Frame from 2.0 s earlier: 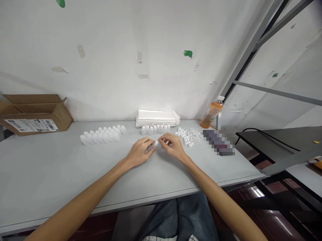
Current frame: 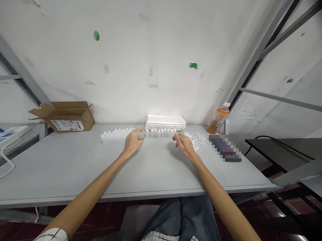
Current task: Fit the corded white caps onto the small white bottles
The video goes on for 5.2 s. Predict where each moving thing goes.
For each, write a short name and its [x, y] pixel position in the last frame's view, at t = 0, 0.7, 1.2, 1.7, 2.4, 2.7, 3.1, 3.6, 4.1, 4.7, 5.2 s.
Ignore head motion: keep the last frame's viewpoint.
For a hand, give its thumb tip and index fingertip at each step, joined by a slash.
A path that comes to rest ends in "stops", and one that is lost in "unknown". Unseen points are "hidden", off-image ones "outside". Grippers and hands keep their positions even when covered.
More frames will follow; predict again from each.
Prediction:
small white bottle: hidden [133, 132] [144, 138] [158, 150] [160, 152] [159, 150] [158, 145] [157, 144] [158, 144] [160, 144] [161, 147]
small white nozzle insert: hidden hidden hidden hidden hidden [199, 131] [178, 133] [164, 142] [165, 142] [163, 143] [163, 146]
left hand: [143, 137]/[143, 130] [134, 130]/[134, 131] [149, 138]/[150, 138] [161, 145]/[163, 145] [165, 149]/[163, 151] [164, 146]/[162, 148] [162, 143]/[163, 147] [159, 142]/[162, 145] [160, 142]/[161, 148] [162, 143]/[164, 145] [162, 143]/[161, 150]
right hand: [175, 134]/[172, 142] [176, 134]/[174, 142] [197, 129]/[194, 131] [197, 137]/[196, 137] [194, 137]/[194, 139] [199, 132]/[199, 134] [178, 133]/[178, 135] [166, 141]/[165, 144] [166, 142]/[164, 145] [165, 144]/[164, 147] [163, 149]/[161, 147]

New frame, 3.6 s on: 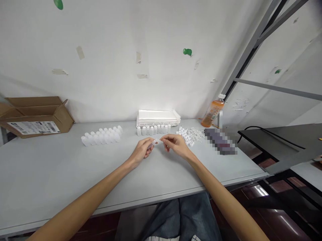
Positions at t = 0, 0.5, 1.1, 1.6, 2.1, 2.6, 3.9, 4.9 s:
small white bottle: [152, 144] [153, 144] [154, 144] [156, 147] [156, 148] [156, 149] hidden [156, 145]
left hand: [154, 140]/[157, 144] [155, 141]/[157, 146] [158, 141]/[159, 143] [158, 142]/[157, 150] [156, 143]/[161, 146] [156, 143]/[162, 143] [157, 145]/[162, 146] [157, 148]/[161, 138]
right hand: [162, 139]/[161, 142] [162, 141]/[160, 143] [160, 143]/[160, 146] [159, 149]/[157, 145] [158, 148]/[155, 147] [160, 149]/[154, 148] [158, 150]/[154, 150] [161, 143]/[158, 143]

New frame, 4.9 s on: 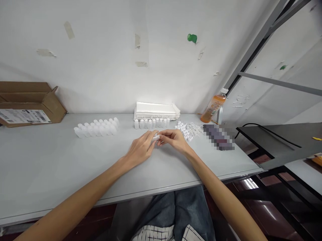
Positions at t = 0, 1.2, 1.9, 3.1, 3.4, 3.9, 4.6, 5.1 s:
small white nozzle insert: [158, 137] [159, 144] [159, 142] [160, 141] [160, 141] [158, 139] [158, 142] [159, 145]
left hand: [155, 142]/[159, 132] [159, 145]/[161, 147] [159, 143]/[161, 144] [157, 144]/[161, 143] [157, 145]/[161, 142] [156, 136]/[153, 145] [158, 135]/[151, 149] [157, 139]/[149, 150]
right hand: [159, 137]/[156, 136] [162, 147]/[156, 148] [161, 146]/[155, 145] [162, 144]/[154, 143] [162, 143]/[154, 140] [161, 140]/[153, 138] [159, 145]/[155, 145] [158, 148]/[157, 151]

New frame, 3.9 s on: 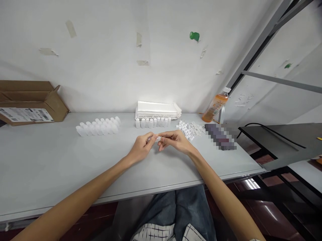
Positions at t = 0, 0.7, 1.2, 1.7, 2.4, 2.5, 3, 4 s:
small white bottle: [154, 140] [155, 142] [155, 144] [155, 143] [155, 145] [155, 144] [155, 137] [145, 137]
small white nozzle insert: [159, 139] [159, 142] [159, 144] [159, 143] [158, 144] [157, 143] [159, 134] [147, 132]
left hand: [157, 135]/[154, 144] [159, 134]/[152, 148] [158, 138]/[150, 149] [156, 137]/[149, 148] [154, 141]/[149, 150] [154, 141]/[150, 150] [158, 137]/[156, 142] [148, 128]/[148, 139]
right hand: [162, 139]/[154, 137] [160, 144]/[156, 145] [159, 147]/[158, 150] [158, 147]/[156, 150] [158, 145]/[154, 145] [158, 145]/[154, 144] [165, 130]/[161, 130] [184, 133]/[184, 136]

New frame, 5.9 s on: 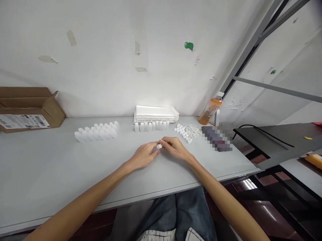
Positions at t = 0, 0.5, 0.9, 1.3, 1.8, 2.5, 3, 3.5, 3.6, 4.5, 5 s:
small white bottle: [156, 149] [155, 147] [154, 144] [157, 147] [154, 147] [155, 150] [158, 150] [157, 149] [156, 149] [148, 137] [146, 138]
corded white cap: [159, 146] [159, 145] [159, 142] [160, 144] [158, 145] [160, 148] [161, 148] [160, 148] [159, 148] [152, 133] [150, 136]
left hand: [160, 150]/[162, 146] [158, 147]/[161, 147] [158, 145]/[160, 144] [158, 147]/[159, 147] [156, 148]/[157, 149] [162, 151]/[161, 154] [160, 152]/[158, 155] [158, 151]/[155, 154] [157, 150]/[154, 154] [153, 134]/[154, 139] [153, 138]/[151, 137]
right hand: [160, 141]/[163, 150] [160, 141]/[166, 150] [159, 144]/[160, 144] [160, 141]/[168, 152] [159, 145]/[161, 149] [161, 147]/[163, 151] [162, 145]/[165, 153] [159, 144]/[167, 153] [159, 143]/[167, 153] [160, 144]/[158, 143] [164, 143]/[162, 140]

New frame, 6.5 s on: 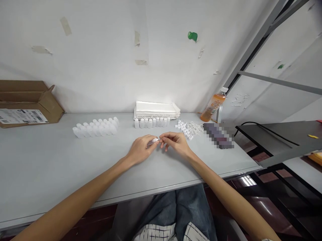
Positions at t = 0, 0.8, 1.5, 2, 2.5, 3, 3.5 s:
small white bottle: [152, 142] [154, 145] [153, 136] [160, 140] [179, 120] [172, 122] [173, 122]
corded white cap: [156, 140] [157, 145] [156, 136] [163, 136] [180, 117] [173, 119] [173, 119]
left hand: [158, 142]/[159, 143] [157, 146]/[157, 150] [156, 140]/[158, 131] [160, 145]/[159, 129] [153, 139]/[155, 139] [153, 141]/[156, 143] [143, 129]/[145, 130]
right hand: [162, 138]/[159, 138] [160, 144]/[158, 146] [163, 136]/[160, 136] [163, 137]/[163, 138] [181, 117]/[180, 118] [176, 118]/[175, 120] [173, 121]/[173, 120]

